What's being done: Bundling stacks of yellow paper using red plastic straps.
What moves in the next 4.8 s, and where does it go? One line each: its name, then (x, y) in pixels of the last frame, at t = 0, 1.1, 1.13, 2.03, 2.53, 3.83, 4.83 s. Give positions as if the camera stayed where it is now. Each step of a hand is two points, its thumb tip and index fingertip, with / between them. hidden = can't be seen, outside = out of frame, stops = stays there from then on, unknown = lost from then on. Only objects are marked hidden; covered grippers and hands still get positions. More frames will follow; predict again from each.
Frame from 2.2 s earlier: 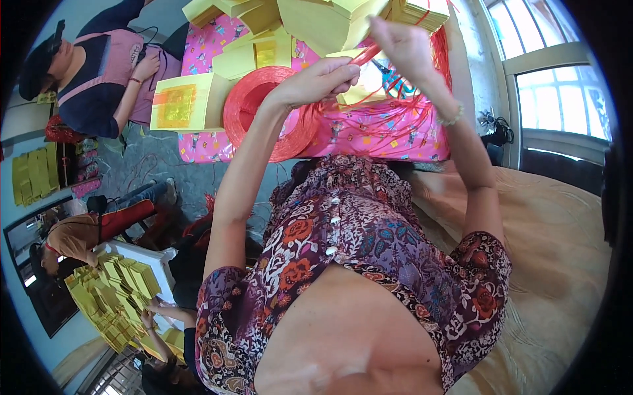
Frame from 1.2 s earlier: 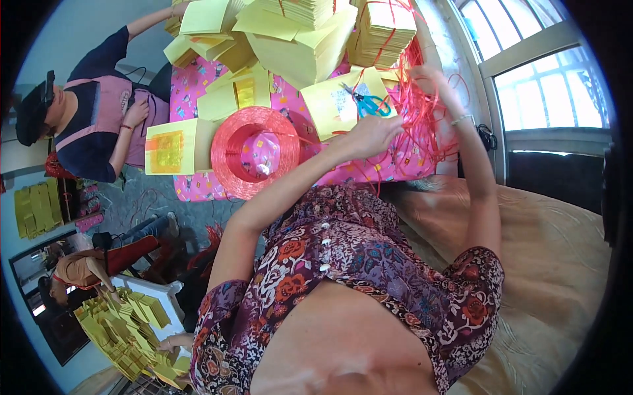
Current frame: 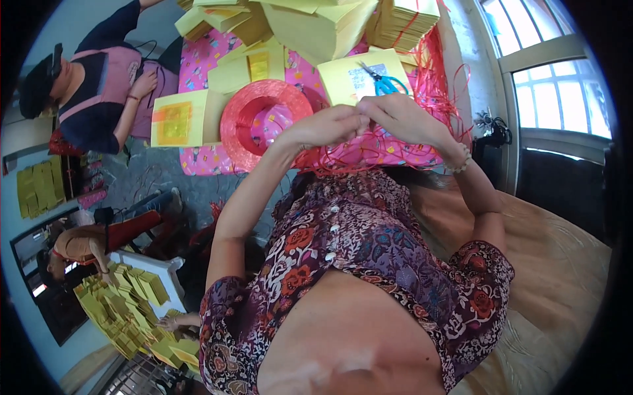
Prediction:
bunch of red plastic straps: (381, 133) (379, 99) (379, 99) (340, 94) (318, 104) (340, 106) (423, 122)
left hand: (369, 121)/(362, 135) (325, 113)/(320, 126) (324, 113)/(319, 126) (299, 111)/(296, 123) (312, 99)/(310, 113) (342, 83)/(362, 101) (389, 132)/(382, 133)
right hand: (364, 106)/(364, 109) (432, 64)/(437, 60) (427, 64)/(431, 57) (366, 75)/(377, 89) (320, 102)/(325, 100) (345, 36)/(336, 51) (441, 58)/(445, 65)

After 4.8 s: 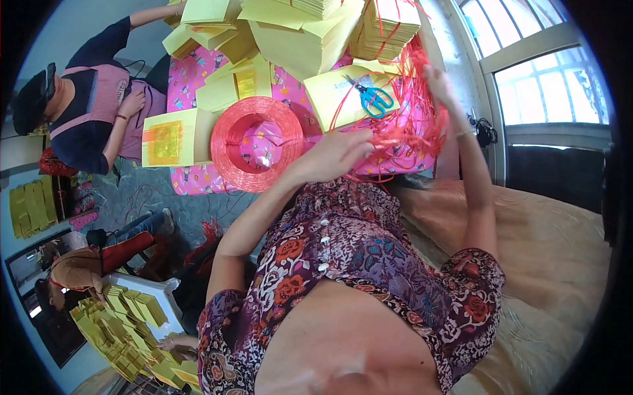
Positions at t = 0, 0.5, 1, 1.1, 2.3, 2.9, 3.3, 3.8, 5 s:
bunch of red plastic straps: (405, 133) (416, 160) (348, 145) (337, 149) (311, 134) (325, 159) (283, 153) (298, 123) (278, 122)
left hand: (371, 147)/(364, 148) (388, 174)/(382, 178) (328, 138)/(321, 151) (326, 137)/(320, 150) (247, 178)/(247, 192) (262, 178)/(260, 188) (281, 156)/(275, 166) (247, 168)/(248, 182) (246, 151)/(252, 153)
right hand: (421, 67)/(425, 74) (394, 116)/(409, 107) (364, 88)/(355, 77) (332, 111)/(321, 97) (395, 62)/(407, 86) (383, 136)/(402, 140) (279, 159)/(275, 146) (361, 77)/(371, 90) (321, 104)/(332, 108)

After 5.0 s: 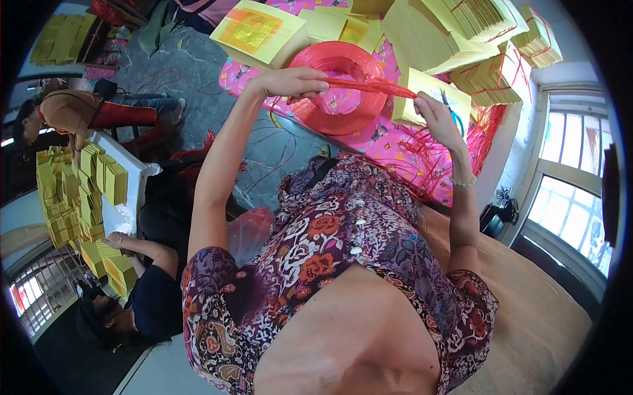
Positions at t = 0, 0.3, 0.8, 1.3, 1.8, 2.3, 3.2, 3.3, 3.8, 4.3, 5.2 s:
bunch of red plastic straps: (371, 87) (376, 87) (384, 102) (414, 102) (387, 104) (359, 108) (331, 52) (332, 53) (357, 52) (297, 88) (355, 118)
left hand: (327, 90)/(327, 95) (329, 82)/(331, 84) (365, 91)/(370, 86) (326, 36)/(327, 49) (381, 77)/(390, 86) (345, 45)/(356, 56) (339, 63)/(338, 68) (340, 56)/(337, 56) (366, 52)/(365, 56) (177, 23)/(181, 41) (361, 122)/(357, 87)
right hand: (417, 100)/(419, 109) (417, 109)/(419, 115) (411, 114)/(415, 116) (438, 118)/(436, 127) (395, 117)/(402, 122) (377, 139)/(384, 142) (346, 49)/(336, 37) (350, 48)/(338, 39) (363, 38)/(337, 30) (355, 132)/(352, 132) (363, 114)/(371, 119)

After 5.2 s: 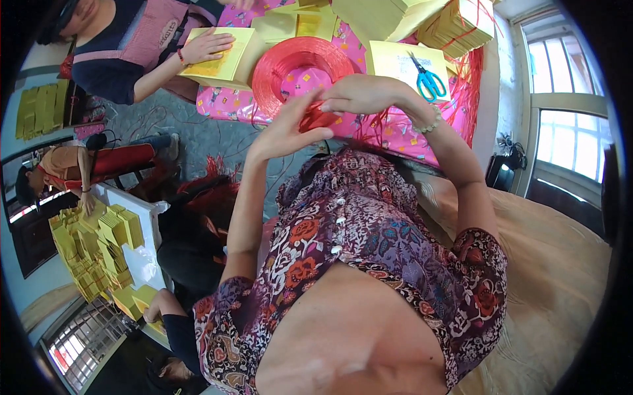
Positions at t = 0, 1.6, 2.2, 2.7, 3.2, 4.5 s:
bunch of red plastic straps: (318, 115) (280, 111) (308, 125) (324, 113) (317, 113) (297, 137)
blue-handled scissors: (425, 78) (425, 78) (425, 78) (424, 79) (432, 84) (442, 134)
left hand: (324, 117)/(310, 83) (246, 133)/(253, 124) (320, 130)/(319, 111) (315, 131)/(317, 129) (309, 129)/(318, 132) (289, 144)/(295, 148)
right hand: (324, 109)/(338, 110) (315, 101)/(328, 109) (314, 127)/(320, 129) (430, 83)/(439, 82) (431, 96)/(443, 95) (308, 124)/(312, 128)

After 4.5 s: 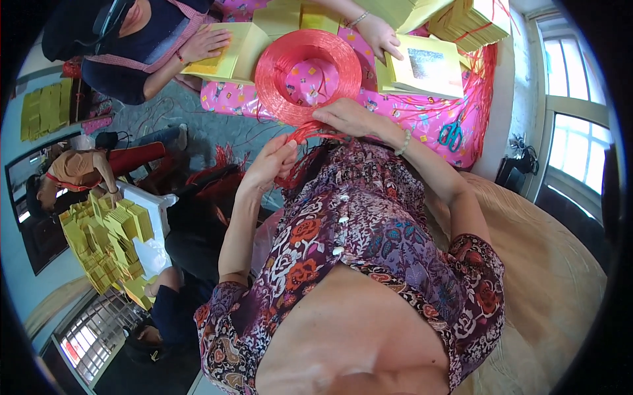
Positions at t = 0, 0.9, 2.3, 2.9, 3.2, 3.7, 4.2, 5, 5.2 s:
bunch of red plastic straps: (305, 133) (303, 143) (315, 89) (323, 91) (344, 87) (405, 82) (411, 78) (309, 109) (310, 119)
left hand: (297, 141)/(303, 145) (293, 162)/(301, 164) (323, 100)/(332, 121) (331, 101)/(337, 122) (347, 106)/(347, 125) (333, 112)/(331, 121) (321, 82)/(323, 93) (246, 100)/(245, 96) (255, 121)/(259, 116)
right hand: (316, 121)/(321, 123) (317, 131)/(337, 132) (350, 55)/(339, 54) (342, 78)/(335, 75) (332, 95)/(332, 116) (508, 55)/(497, 70) (503, 83)/(491, 102) (372, 98)/(372, 120) (351, 115)/(353, 132)

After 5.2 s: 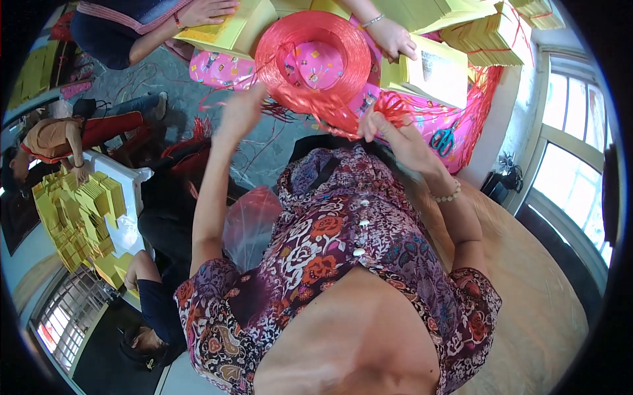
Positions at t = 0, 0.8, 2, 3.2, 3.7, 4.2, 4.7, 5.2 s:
bunch of red plastic straps: (321, 107) (387, 123) (417, 140) (377, 132) (412, 124) (420, 133) (423, 138) (399, 125)
left hand: (255, 98)/(260, 94) (285, 131)/(285, 124) (355, 147)/(343, 146) (370, 134)/(360, 134) (335, 126)/(327, 126) (361, 126)/(352, 122) (365, 132)/(360, 129) (353, 131)/(343, 127)
right hand: (375, 114)/(372, 131) (502, 109)/(494, 133) (472, 125)/(472, 124) (385, 114)/(385, 120) (483, 119)/(480, 128) (384, 116)/(384, 106) (372, 115)/(369, 125) (438, 117)/(438, 132)

